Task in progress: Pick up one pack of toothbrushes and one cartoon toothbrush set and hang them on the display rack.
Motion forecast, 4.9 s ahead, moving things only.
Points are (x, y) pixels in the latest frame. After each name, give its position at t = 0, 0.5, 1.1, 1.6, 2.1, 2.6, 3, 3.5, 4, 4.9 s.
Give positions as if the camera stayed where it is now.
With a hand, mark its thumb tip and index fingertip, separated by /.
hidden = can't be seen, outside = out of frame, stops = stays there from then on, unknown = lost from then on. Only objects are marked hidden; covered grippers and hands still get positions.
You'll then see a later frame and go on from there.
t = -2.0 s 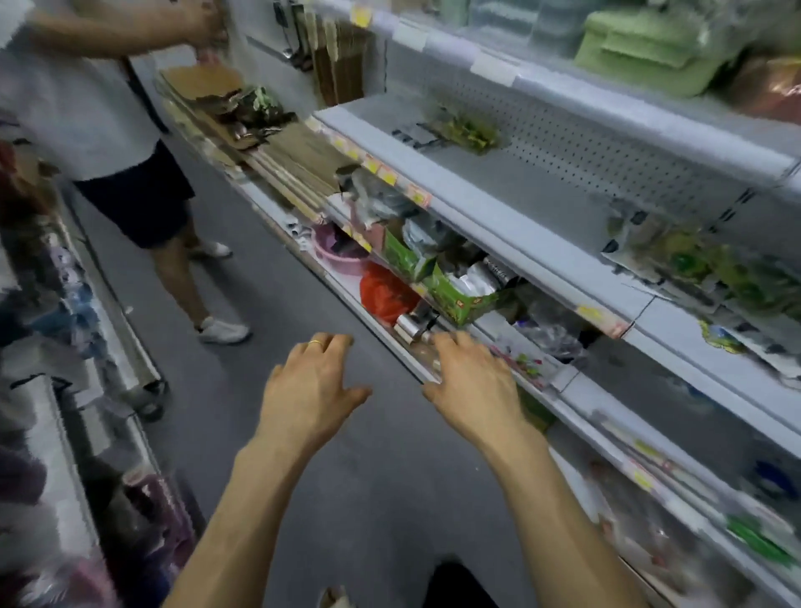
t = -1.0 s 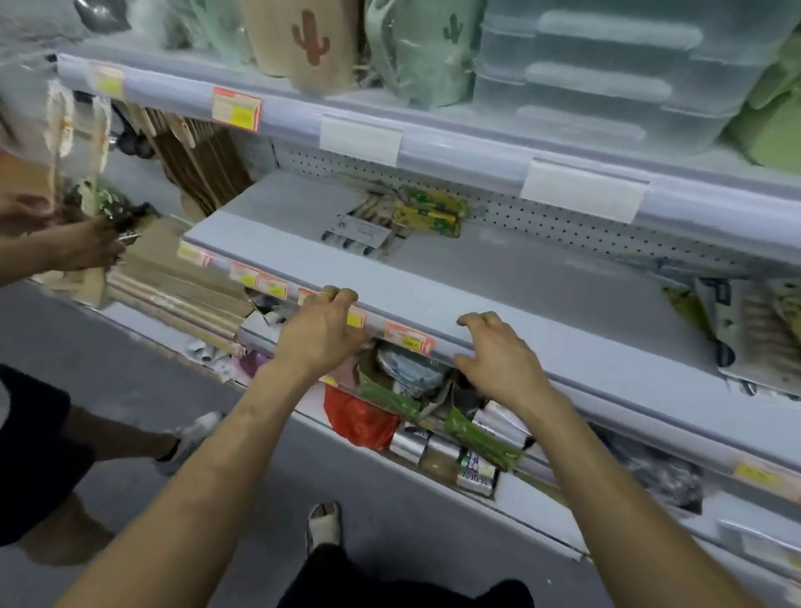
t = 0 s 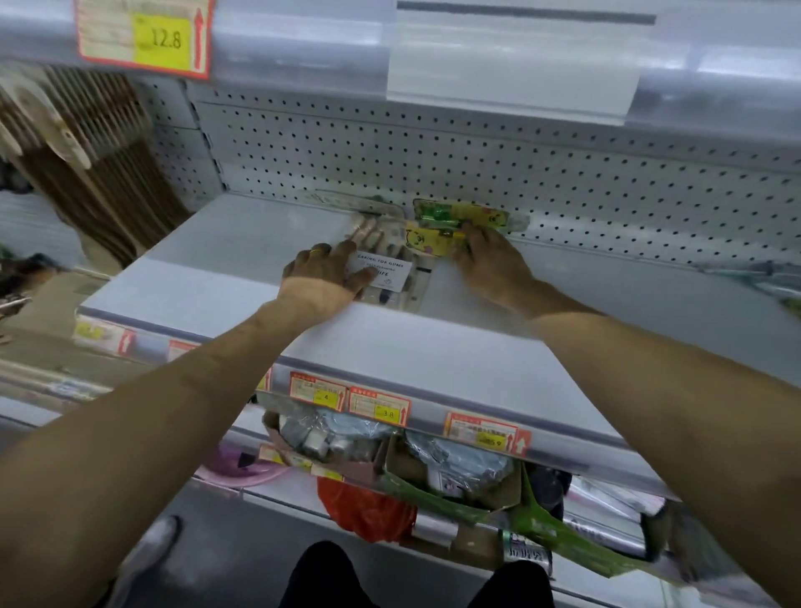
white six-pack of toothbrushes: (383, 263) (373, 274) (371, 281) (376, 276) (435, 292) outside outside hidden hidden hidden
cartoon set with yellow toothbrush: (436, 239) (445, 273) (449, 278) (464, 271) (563, 309) outside hidden hidden hidden hidden
left hand: (371, 270)/(350, 245) (378, 295)/(332, 255) (349, 283)/(325, 252) (345, 287)/(333, 250) (392, 298)/(397, 283) outside outside unknown
right hand: (457, 245)/(467, 230) (444, 284)/(463, 258) (444, 289)/(457, 260) (458, 291)/(491, 261) (568, 341)/(589, 322) outside unknown

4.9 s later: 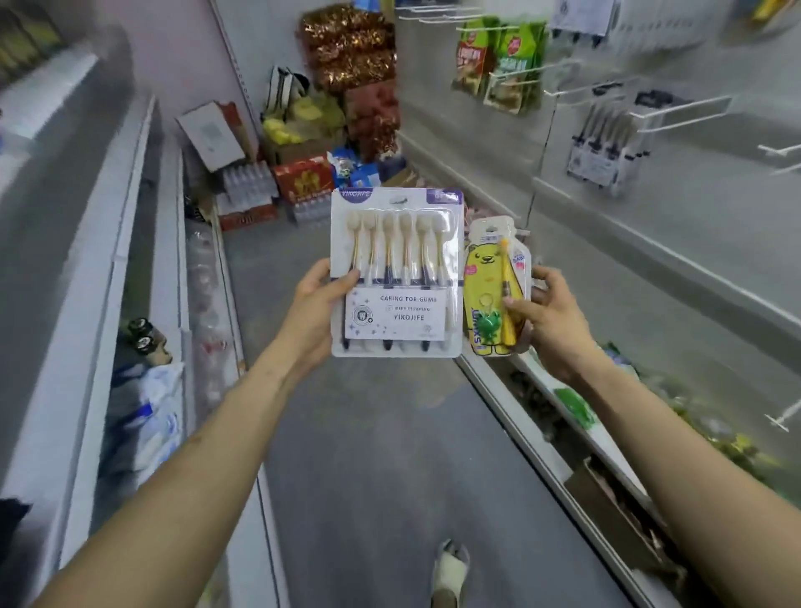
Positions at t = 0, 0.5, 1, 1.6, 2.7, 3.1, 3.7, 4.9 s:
white six-pack of toothbrushes: (397, 272) (418, 162) (463, 111) (506, 158) (540, 146) (572, 139) (595, 141) (589, 126)
cartoon set with yellow toothbrush: (496, 287) (511, 157) (547, 115) (560, 160) (562, 166) (565, 173) (559, 188) (631, 200)
left hand: (359, 279)/(358, 269) (391, 169)/(392, 166) (442, 110)/(450, 106) (490, 154)/(497, 153) (521, 147)/(529, 145) (548, 140)/(553, 141) (573, 140)/(577, 140) (603, 190)/(622, 184)
right hand: (506, 303)/(519, 276) (514, 169)/(529, 152) (543, 125)/(565, 112) (558, 170)/(581, 156) (560, 174)/(580, 163) (560, 180)/(584, 170) (555, 195)/(578, 186) (627, 218)/(665, 204)

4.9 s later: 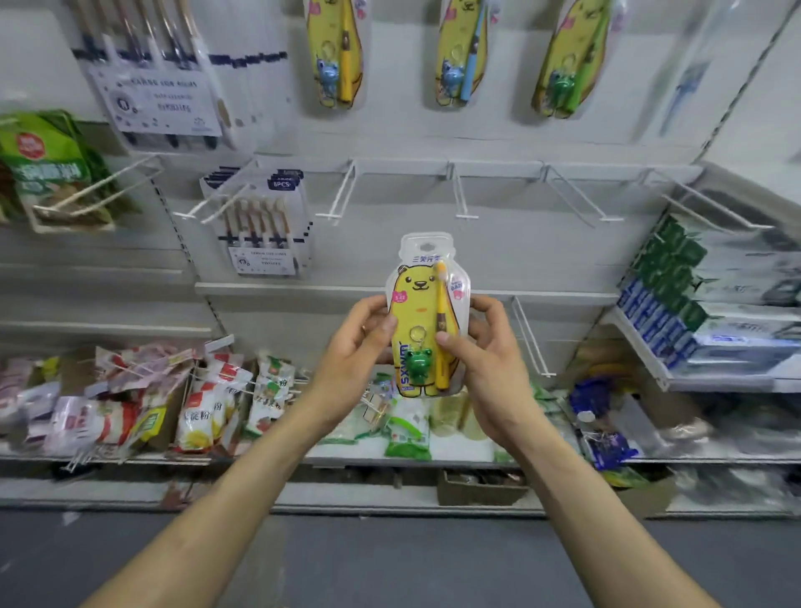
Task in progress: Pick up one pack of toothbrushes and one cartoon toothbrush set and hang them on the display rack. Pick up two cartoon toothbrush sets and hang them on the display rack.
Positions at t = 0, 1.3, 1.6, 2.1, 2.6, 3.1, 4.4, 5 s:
cartoon set with yellow toothbrush: (425, 316) (309, 52) (291, 29) (301, 38) (319, 40) (332, 35) hidden hidden
left hand: (391, 320)/(400, 302) (272, 58)/(277, 50) (253, 31)/(255, 18) (259, 25)/(262, 17) (287, 32)/(292, 34) (303, 27)/(307, 38) (768, 351)/(786, 277) outside
right hand: (440, 337)/(455, 304) (350, 36)/(341, 33) (327, 19)/(321, 16) (343, 18)/(340, 24) (352, 33)/(354, 46) (357, 33)/(357, 40) outside outside

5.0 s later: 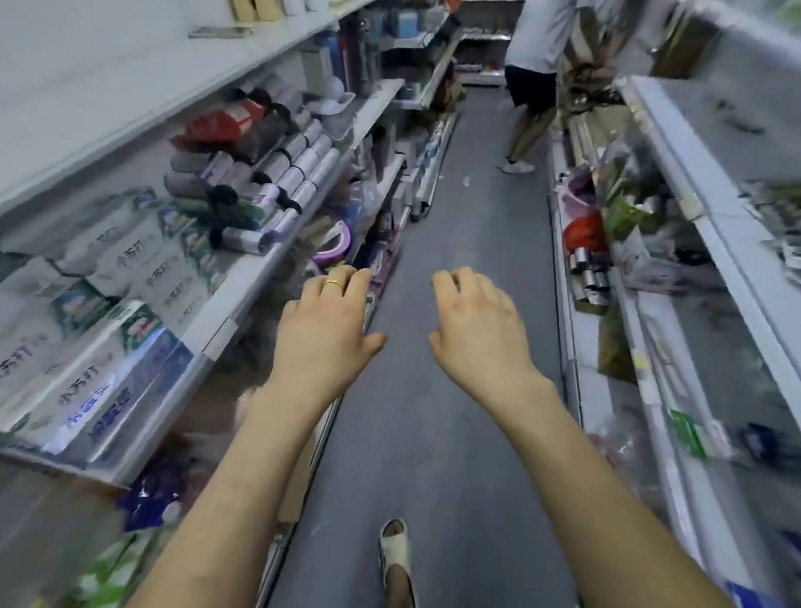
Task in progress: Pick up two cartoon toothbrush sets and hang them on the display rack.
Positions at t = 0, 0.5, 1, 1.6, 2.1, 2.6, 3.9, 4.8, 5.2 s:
cartoon set with green toothbrush: (745, 124) (745, 124) (745, 124) (745, 124) (745, 124) (745, 124) (707, 110) (705, 90) (704, 83)
cartoon set with yellow toothbrush: hidden (715, 103) (715, 103) (715, 103) (715, 103) (715, 103) (715, 103) (699, 110) (698, 110)
left hand: (386, 338)/(365, 272) (493, 213)/(489, 174) (559, 126)/(562, 102) (575, 75)/(586, 59) (619, 76)/(634, 65) (660, 94)/(674, 87) (687, 91)/(691, 93) (681, 78)/(682, 79) (680, 73)/(680, 75)
right hand: (446, 332)/(443, 292) (534, 207)/(551, 185) (581, 131)/(595, 118) (584, 78)/(603, 69) (641, 93)/(662, 86) (689, 114)/(713, 109) (699, 86)/(710, 76) (701, 100)/(713, 100) (684, 109)/(703, 110)

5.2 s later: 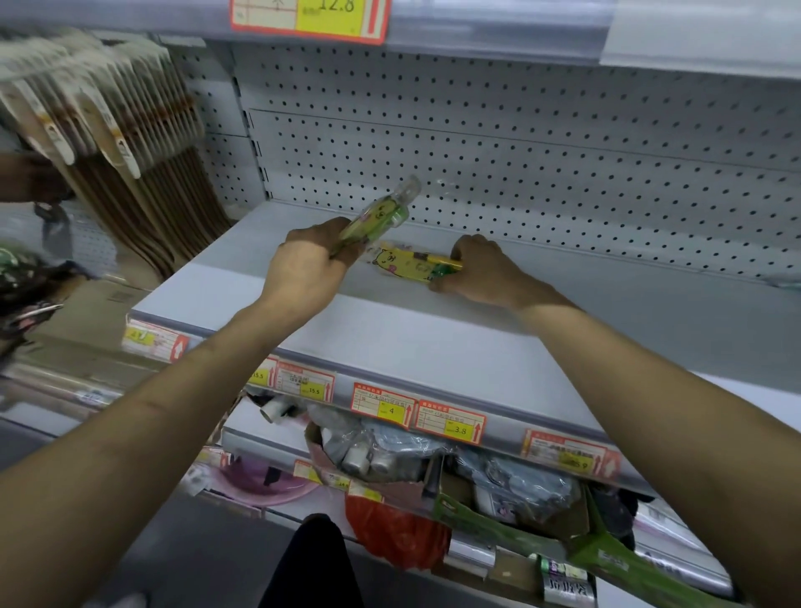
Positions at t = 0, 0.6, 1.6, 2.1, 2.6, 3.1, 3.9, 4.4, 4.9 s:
cartoon set with green toothbrush: (379, 217) (369, 214) (763, 376) outside hidden hidden hidden hidden hidden
cartoon set with yellow toothbrush: (413, 262) (435, 280) outside hidden hidden hidden hidden hidden hidden
left hand: (358, 240)/(353, 240) (349, 249)/(355, 244) outside outside unknown
right hand: (431, 289)/(455, 266) (441, 288)/(457, 272) outside unknown

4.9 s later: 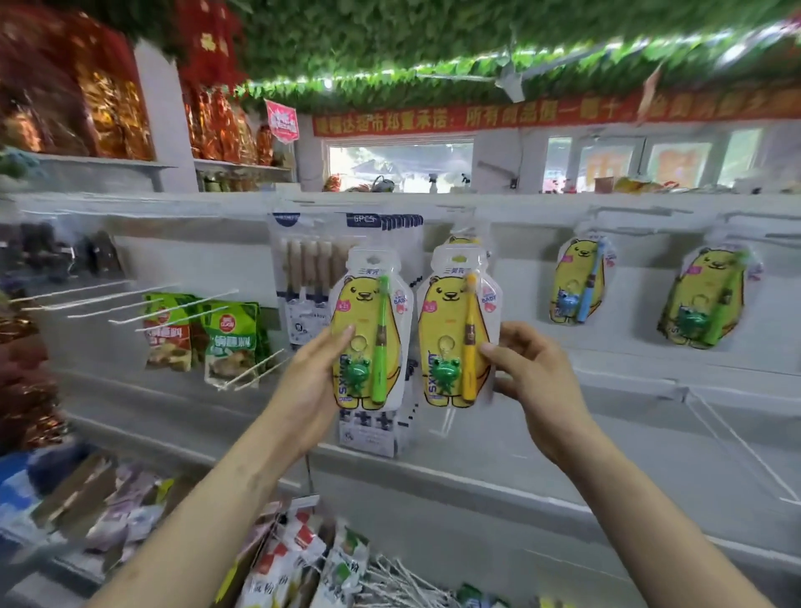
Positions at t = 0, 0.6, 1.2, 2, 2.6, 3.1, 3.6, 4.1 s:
cartoon set with green toothbrush: (369, 330) (350, 310) (367, 322) (494, 361) outside outside outside (732, 293)
cartoon set with yellow toothbrush: (457, 328) (437, 300) (463, 276) stops
left hand: (357, 325)/(358, 321) (334, 309)/(355, 301) (349, 321)/(367, 311) (475, 362)/(491, 357) outside outside (787, 312)/(773, 327) (705, 285)/(704, 295)
right hand: (489, 345)/(483, 337) (472, 313)/(468, 305) (485, 295)/(494, 289) (546, 330)/(526, 336) outside outside outside (773, 275)/(773, 289)

